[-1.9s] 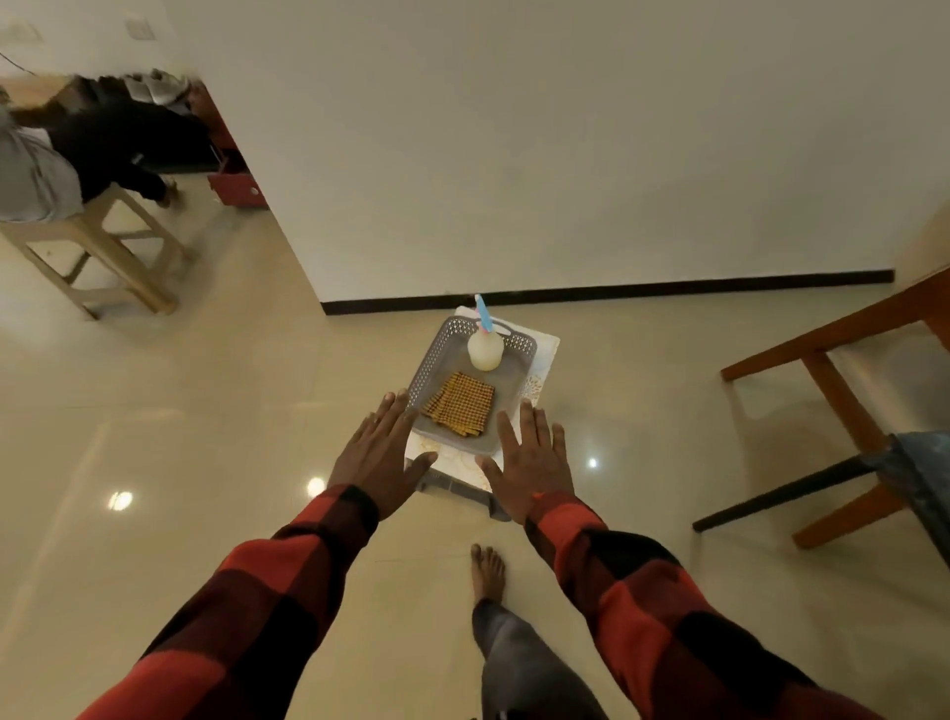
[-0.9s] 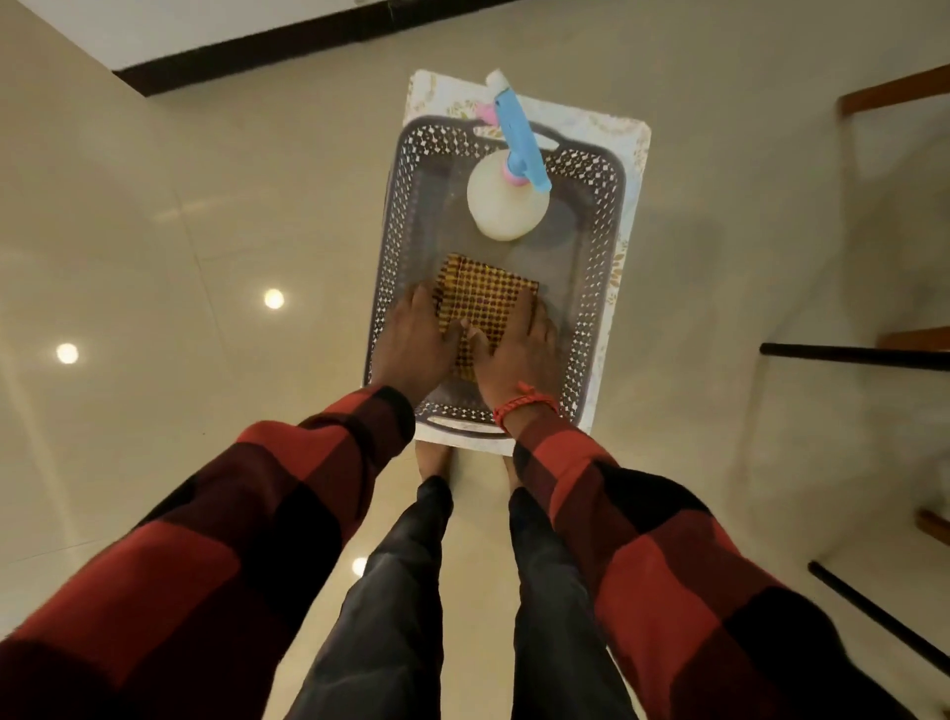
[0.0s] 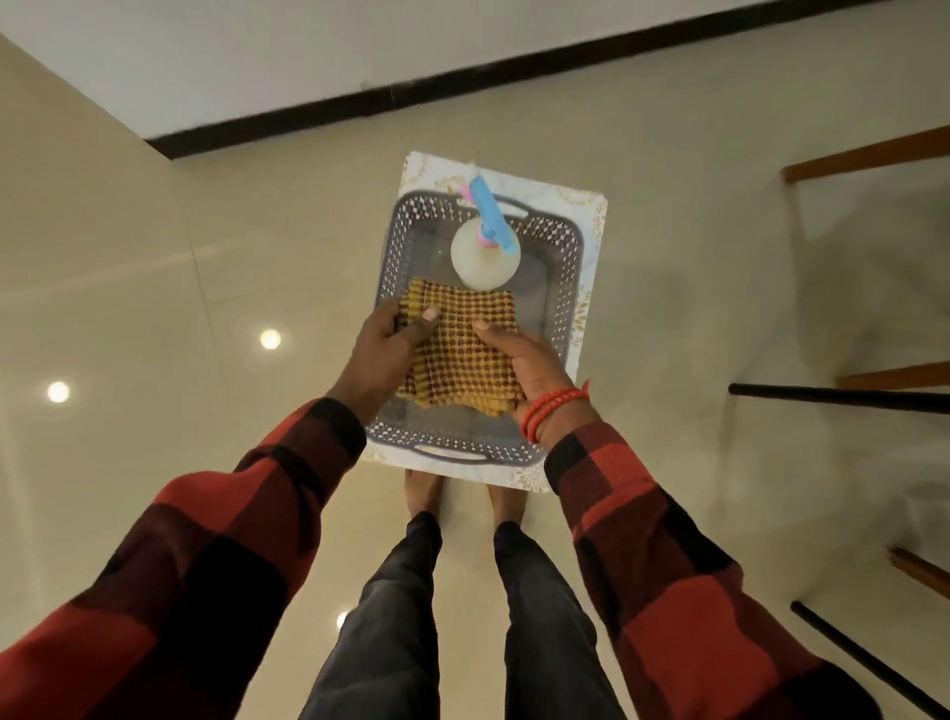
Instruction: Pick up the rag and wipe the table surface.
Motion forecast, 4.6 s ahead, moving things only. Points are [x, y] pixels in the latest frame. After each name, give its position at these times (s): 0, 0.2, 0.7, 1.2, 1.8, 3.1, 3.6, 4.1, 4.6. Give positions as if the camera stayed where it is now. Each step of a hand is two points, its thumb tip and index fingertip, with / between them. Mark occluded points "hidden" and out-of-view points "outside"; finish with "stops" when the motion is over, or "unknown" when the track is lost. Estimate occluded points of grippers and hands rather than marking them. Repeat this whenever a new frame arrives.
yellow checkered rag: [460, 347] [468, 345] [741, 388] hidden hidden outside outside outside outside
left hand: [433, 314]/[433, 310] [451, 314]/[437, 299] [749, 357]/[723, 173] unknown
right hand: [471, 333]/[470, 329] [483, 324]/[481, 300] [862, 404]/[854, 309] unknown

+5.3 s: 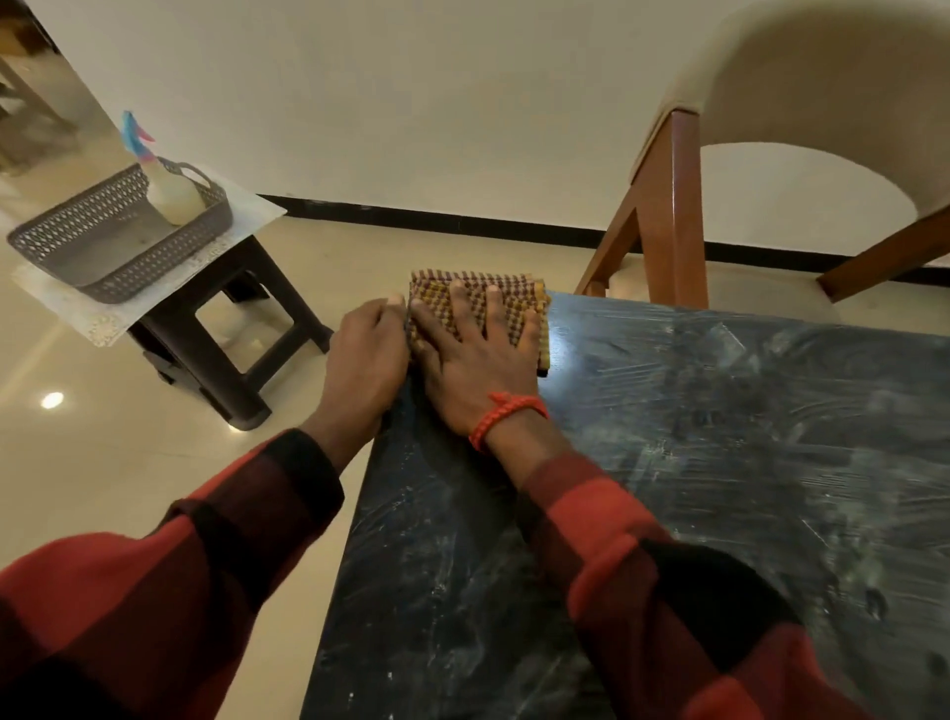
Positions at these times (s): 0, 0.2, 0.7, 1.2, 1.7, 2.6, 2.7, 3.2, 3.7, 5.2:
yellow checkered rag: [479, 318] [464, 309] [620, 333] [692, 363] [442, 378] [785, 467] [784, 467] [557, 467] [419, 504] [408, 633]
left hand: [397, 296]/[420, 314] [380, 280]/[396, 294] [399, 311]/[400, 294] [386, 330]/[388, 315] [357, 350]/[387, 353] [415, 426]/[428, 385] [416, 431]/[419, 383] [371, 434]/[389, 435] [304, 493]/[352, 510] [247, 559]/[302, 514]
right hand: [419, 338]/[418, 295] [390, 310]/[414, 267] [561, 322]/[577, 279] [633, 344]/[655, 300] [364, 396]/[382, 338] [716, 446]/[738, 396] [710, 444]/[736, 394] [485, 458]/[508, 395] [330, 525]/[350, 458] [306, 658]/[335, 560]

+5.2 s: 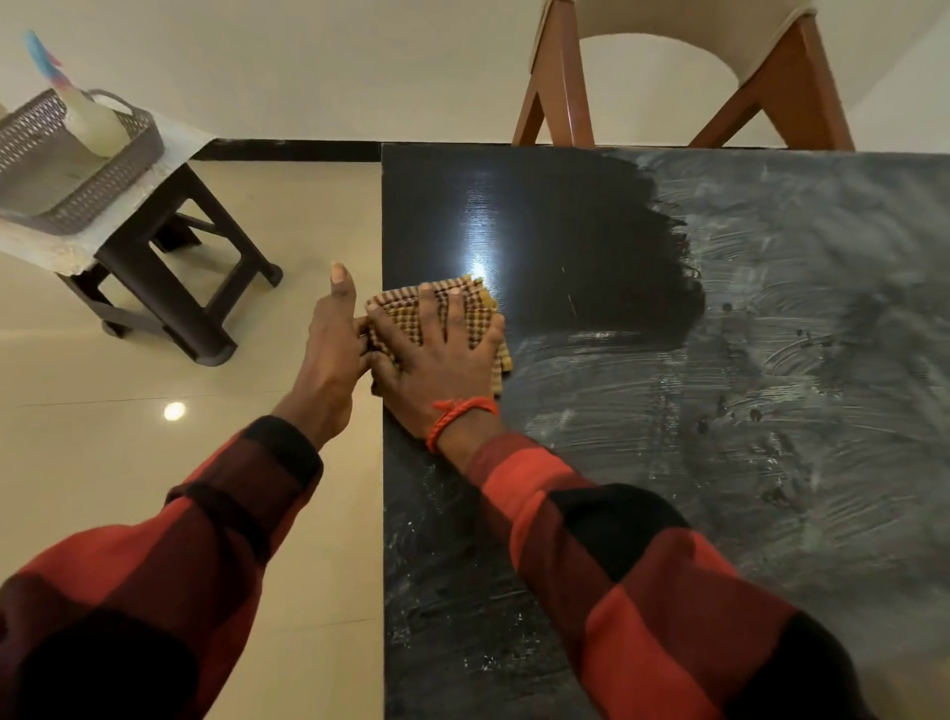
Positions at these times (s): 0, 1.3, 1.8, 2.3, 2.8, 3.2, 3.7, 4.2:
yellow checkered rag: [436, 333] [556, 343] [445, 404] [628, 380] [658, 403] [476, 454] [561, 464] [721, 485]
left hand: [339, 271]/[348, 285] [364, 317]/[354, 330] [334, 381]/[355, 390] [370, 398]/[375, 395] [383, 404]/[369, 393] [321, 417]/[321, 407] [328, 478]/[324, 452] [333, 490]/[331, 464]
right hand: [378, 351]/[380, 301] [506, 349]/[508, 300] [384, 437]/[377, 382] [577, 388]/[583, 338] [602, 402]/[613, 353] [410, 481]/[416, 418] [508, 484]/[509, 424] [660, 480]/[675, 427]

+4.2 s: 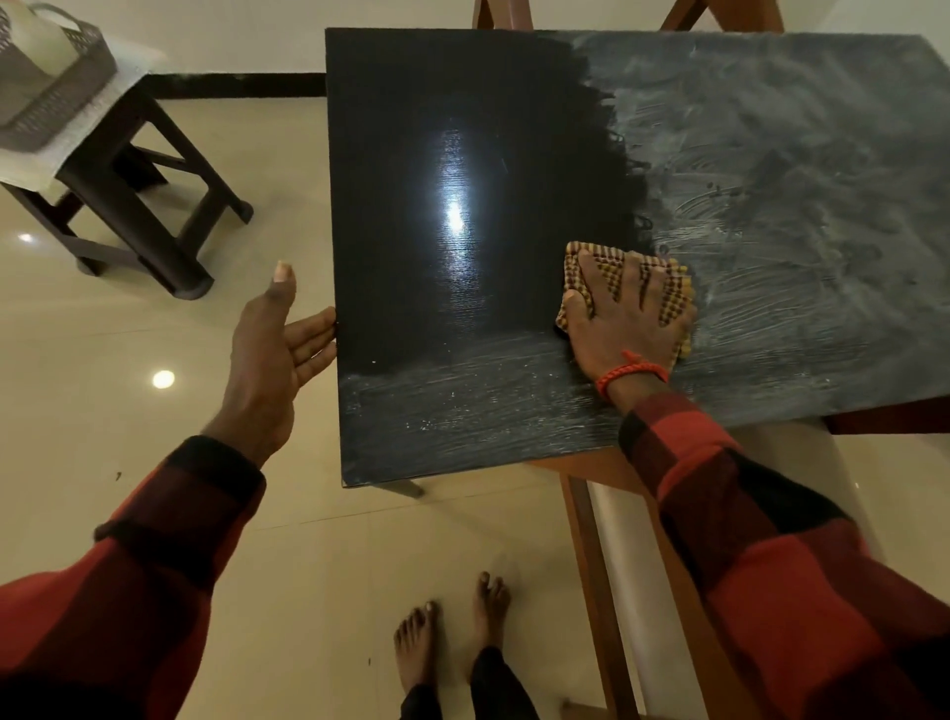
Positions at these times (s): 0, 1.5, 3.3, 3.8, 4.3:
yellow checkered rag: [626, 297] [670, 371] [496, 606] [755, 309] [714, 111]
left hand: [282, 270]/[288, 283] [296, 391]/[296, 390] [459, 564]/[409, 464] [646, 242]/[560, 201] [661, 72]/[644, 42]
right hand: [576, 296]/[590, 255] [619, 379]/[625, 327] unknown

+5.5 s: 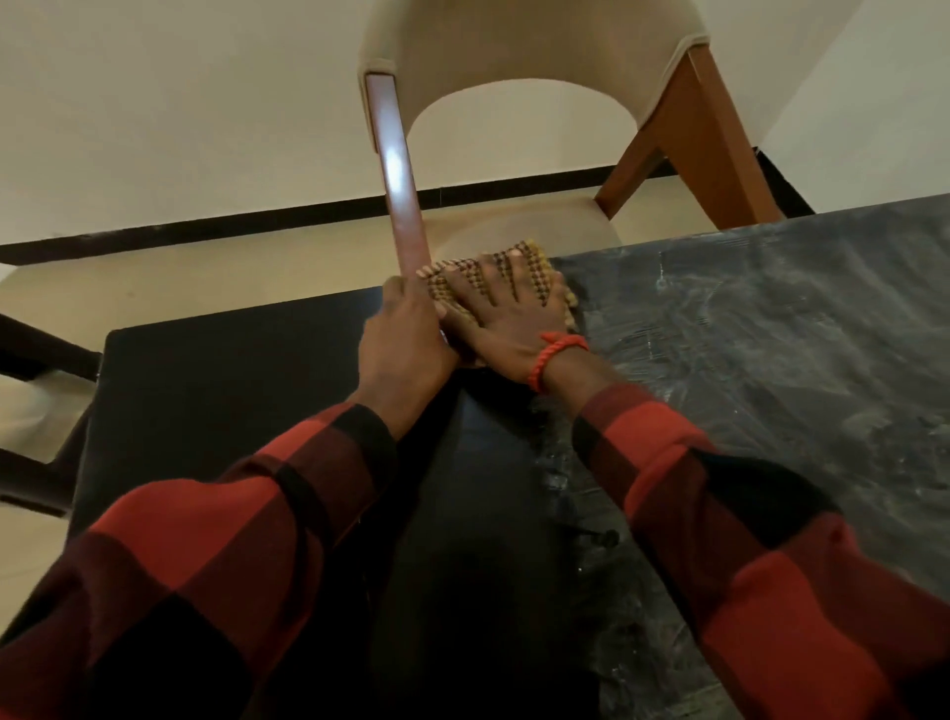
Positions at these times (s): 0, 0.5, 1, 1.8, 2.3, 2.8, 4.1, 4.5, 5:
yellow checkered rag: [496, 294] [530, 289] [628, 287] [685, 347] [627, 372] [593, 420] [603, 492] [761, 509] [667, 564]
left hand: [482, 348]/[444, 292] [480, 356]/[439, 311] [482, 362]/[431, 333] [552, 444]/[503, 403] [548, 449]/[494, 415] [550, 507]/[504, 443] [517, 545]/[506, 499] [540, 583]/[513, 540] [512, 572]/[521, 527]
right hand: [459, 302]/[475, 264] [493, 302]/[496, 254] [594, 294]/[600, 252] [645, 360]/[660, 310] [585, 387]/[592, 334] [559, 447]/[558, 388] [558, 530]/[562, 461] [708, 520]/[721, 458] [616, 600]/[616, 521]

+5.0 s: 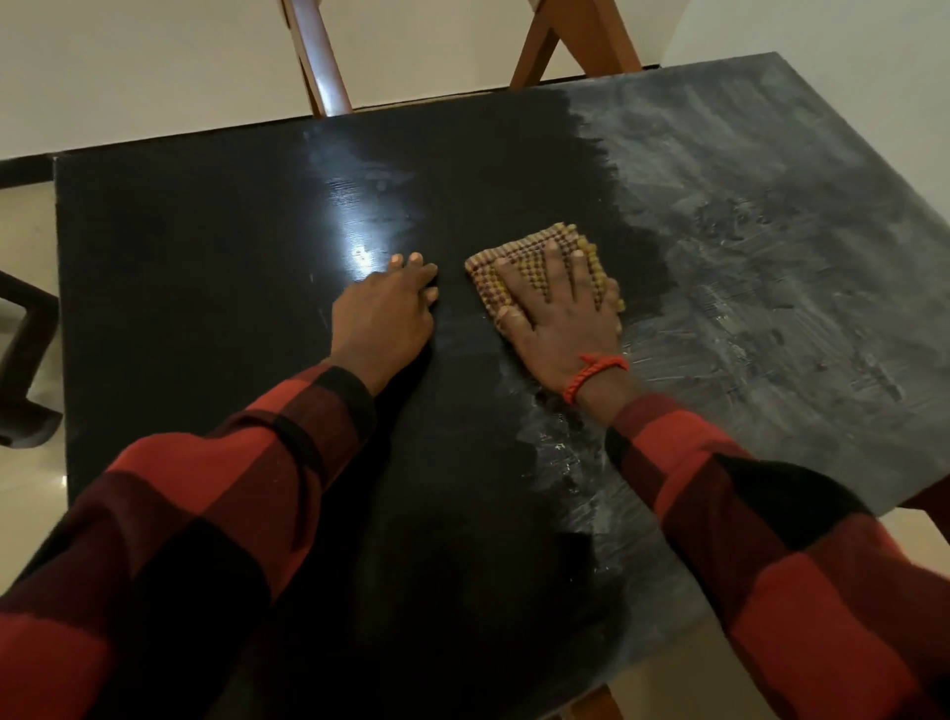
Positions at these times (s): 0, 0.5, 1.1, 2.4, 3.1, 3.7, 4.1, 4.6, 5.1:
yellow checkered rag: [540, 279] [549, 306] [638, 304] [687, 362] [573, 481] [749, 422] [604, 500] [619, 582] [787, 499]
left hand: [428, 285]/[435, 267] [430, 295]/[435, 275] [450, 354]/[451, 318] [468, 402]/[467, 358] [453, 467]/[459, 422] stops
right hand: [507, 307]/[506, 261] [517, 341]/[515, 291] [599, 326]/[604, 279] [646, 378]/[658, 328] [536, 533]/[534, 458] [705, 443]/[714, 386] [554, 563]/[551, 479] [584, 648]/[582, 561] [745, 517]/[747, 456]

